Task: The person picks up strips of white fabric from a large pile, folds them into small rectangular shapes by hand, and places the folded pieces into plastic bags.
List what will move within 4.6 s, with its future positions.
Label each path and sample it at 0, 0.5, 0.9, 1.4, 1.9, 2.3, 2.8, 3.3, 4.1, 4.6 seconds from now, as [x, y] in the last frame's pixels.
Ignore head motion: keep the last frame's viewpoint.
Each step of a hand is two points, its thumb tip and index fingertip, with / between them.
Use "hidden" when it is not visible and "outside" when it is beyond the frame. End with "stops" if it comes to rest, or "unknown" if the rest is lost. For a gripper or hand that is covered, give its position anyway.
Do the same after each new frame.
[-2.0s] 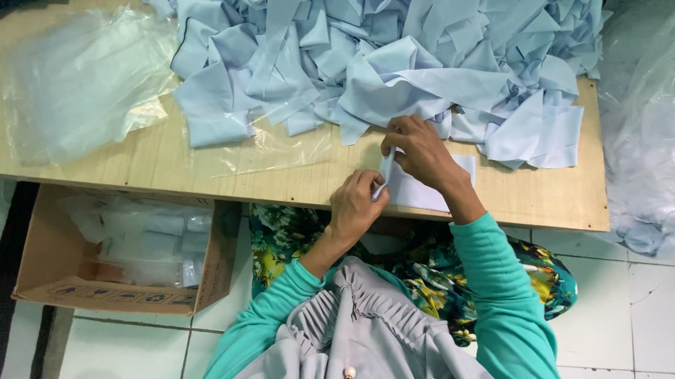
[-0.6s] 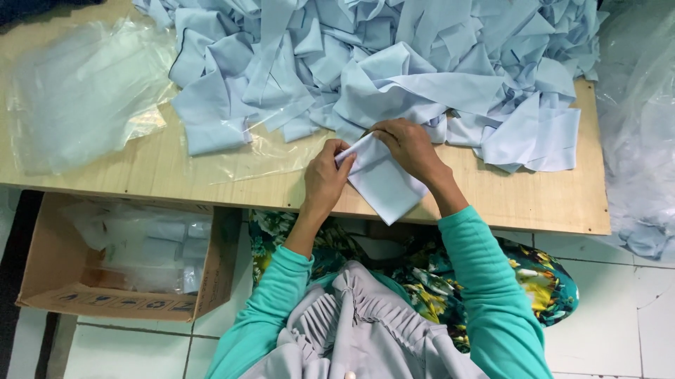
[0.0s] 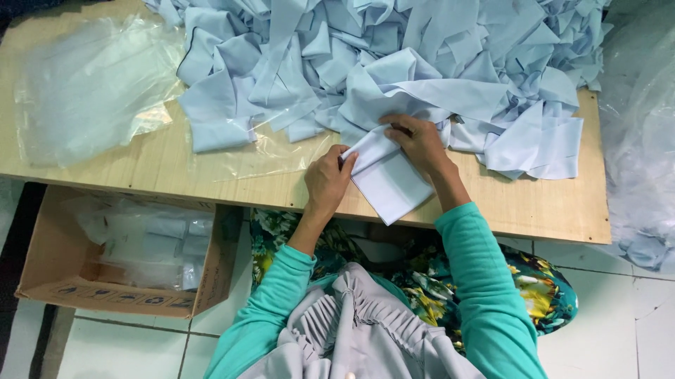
folded white fabric piece: [387, 174] [387, 175] [392, 181] [396, 186] [394, 186] [394, 182] [382, 178] [382, 181] [383, 193] [379, 195]
left hand: [355, 154]/[348, 152] [362, 171]/[349, 159] [362, 177]/[360, 171] [358, 184]/[369, 182] [382, 186]/[369, 162] [384, 180]/[363, 170] [375, 164]/[364, 155] [371, 184]/[366, 162] [350, 197]/[360, 200] [347, 200]/[359, 204]
right hand: [387, 133]/[381, 119] [389, 159]/[378, 121] [390, 154]/[382, 136] [406, 154]/[397, 156] [391, 169]/[392, 150] [386, 151]/[387, 143] [393, 161]/[395, 145] [397, 173]/[396, 158] [416, 201]/[397, 198] [387, 201]/[392, 181]

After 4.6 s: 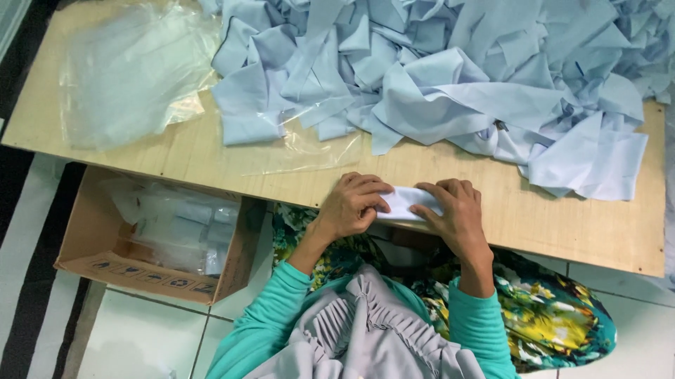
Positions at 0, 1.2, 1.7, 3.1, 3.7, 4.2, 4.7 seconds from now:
folded white fabric piece: [406, 203] [440, 208] [438, 203] [360, 176] [357, 192] [340, 194] [344, 196]
folded white fabric piece: [251, 127] [286, 144] [291, 147] [288, 159] [304, 161] [305, 161] [309, 163]
clear plastic bag: [292, 138] [314, 167] [317, 169] [317, 181] [330, 185] [335, 183] [338, 184]
left hand: [372, 205]/[385, 211] [373, 193]/[371, 191] [375, 194]/[374, 194] [395, 206]/[398, 203] [304, 178]/[319, 171] [308, 175]/[321, 167] [310, 176]/[322, 168]
right hand: [414, 210]/[421, 189] [456, 209]/[462, 197] [453, 204]/[460, 195] [372, 175]/[366, 159] [367, 187]/[359, 174] [355, 190]/[342, 164] [362, 189]/[355, 176]

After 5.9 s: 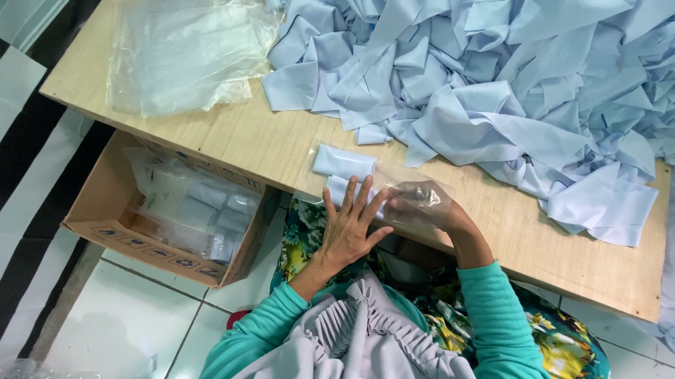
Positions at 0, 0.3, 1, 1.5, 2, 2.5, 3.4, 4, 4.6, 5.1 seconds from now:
folded white fabric piece: [348, 196] [341, 193] [328, 181] [331, 179] [338, 186] [391, 220] [472, 192] [458, 190] [416, 203] [292, 252]
folded white fabric piece: [344, 163] [343, 162] [342, 157] [344, 156] [343, 162] [344, 195] [422, 178] [415, 179] [389, 192] [300, 238]
clear plastic bag: [376, 189] [374, 188] [368, 188] [374, 187] [370, 188] [390, 188] [448, 156] [432, 177] [400, 193] [316, 237]
left hand: [394, 228]/[387, 189] [387, 221]/[385, 191] [385, 221]/[385, 191] [391, 226]/[389, 194] [360, 174]/[372, 154] [375, 192]/[364, 181] [415, 140]/[405, 137] [401, 174]/[395, 169] [381, 196]/[376, 164] [322, 247]/[303, 192]
right hand: [387, 206]/[383, 198] [390, 216]/[382, 194] [386, 219]/[373, 201] [447, 224]/[433, 202] [421, 269]/[408, 257] [387, 243]/[398, 209] [463, 166]/[454, 168] [445, 197]/[452, 185] [401, 215]/[392, 194] [363, 242]/[351, 225]

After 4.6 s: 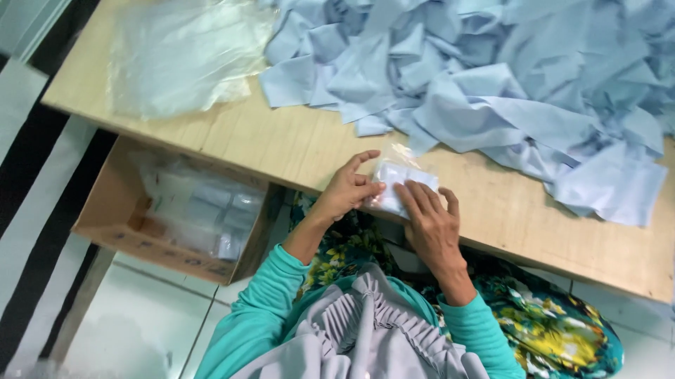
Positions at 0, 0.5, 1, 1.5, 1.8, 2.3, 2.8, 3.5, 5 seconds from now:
folded white fabric piece: [418, 192] [342, 232] [251, 218] [203, 238] [212, 240] [216, 242] [204, 237] stops
folded white fabric piece: [391, 183] [330, 224] [255, 232] [201, 220] [207, 230] [212, 234] [200, 233] [182, 231] [182, 231]
clear plastic bag: [403, 183] [336, 226] [251, 225] [199, 230] [208, 236] [213, 239] [215, 236] [191, 234] [191, 234]
tapered white fabric strip: [454, 124] [454, 124] [454, 124] [454, 124] [454, 124] [454, 124] [454, 124] [454, 124] [402, 162]
left hand: [384, 188]/[378, 156] [327, 241]/[306, 187] [242, 226]/[238, 224] [183, 220]/[178, 206] [191, 217]/[196, 211] [203, 221]/[204, 209] [199, 221]/[201, 217] [251, 72]/[247, 58] [366, 150]/[356, 147]
right hand: [405, 206]/[395, 185] [369, 234]/[356, 218] [264, 221]/[260, 189] [216, 245]/[205, 236] [223, 246]/[214, 242] [231, 236]/[226, 234] [246, 199]/[234, 198] [344, 120]/[335, 108] [444, 149]/[444, 143]

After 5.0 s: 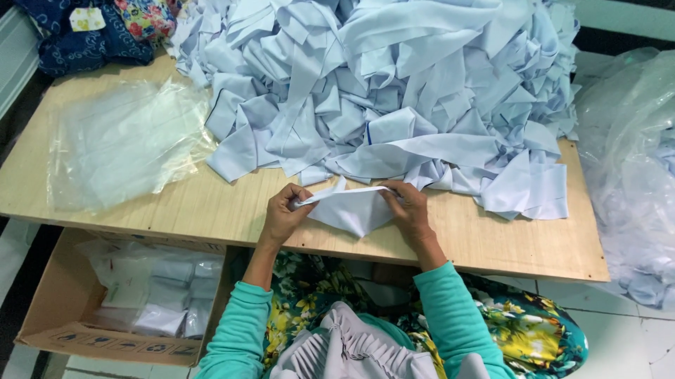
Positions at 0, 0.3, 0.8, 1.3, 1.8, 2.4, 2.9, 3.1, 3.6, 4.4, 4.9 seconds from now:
tapered white fabric strip: [350, 207] [359, 224] [371, 228] [375, 226] [332, 252] stops
pointed white fabric strip: [432, 149] [432, 149] [432, 149] [432, 149] [398, 170] [389, 189] [362, 225] [354, 229] [366, 230] [379, 232] [379, 230]
left hand: [316, 203]/[306, 202] [310, 212]/[297, 210] [312, 207]/[312, 191] [319, 201]/[315, 176] [371, 201]/[380, 200] [356, 173]/[368, 180] [298, 211]/[296, 217] [294, 227]/[289, 233] [291, 228]/[289, 239] [306, 224]/[297, 240] [304, 220]/[297, 236]
right hand: [382, 190]/[381, 185] [398, 207]/[398, 202] [426, 220]/[424, 203] [440, 186]/[446, 167] [406, 163]/[402, 157] [422, 193]/[413, 179] [428, 235]/[414, 230] [436, 241]/[422, 235] [461, 240]/[447, 232] [469, 257]/[469, 247] [460, 245]/[463, 229]

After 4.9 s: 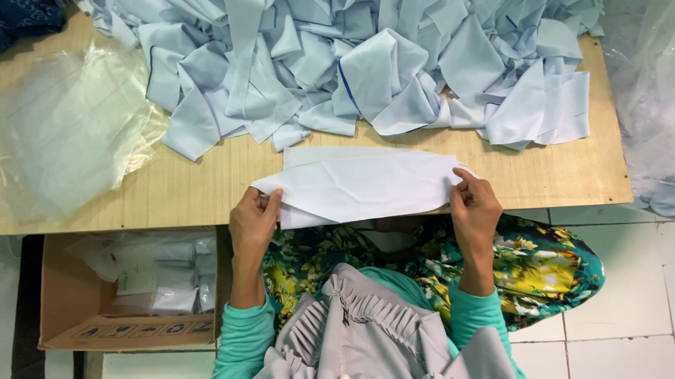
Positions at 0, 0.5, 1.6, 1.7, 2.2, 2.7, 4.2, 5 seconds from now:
left hand: [277, 191]/[273, 208] [272, 174]/[267, 184] [275, 176]/[267, 186] [277, 177]/[268, 186] [279, 179]/[269, 185] [274, 176]/[267, 182] [288, 178]/[286, 172] [283, 191]/[289, 183]
right hand: [457, 189]/[459, 171] [456, 189]/[455, 173] [461, 190]/[472, 173] [464, 190]/[476, 172] [465, 190]/[476, 172] [462, 192]/[470, 175] [461, 193]/[467, 177] [347, 216]/[335, 207]

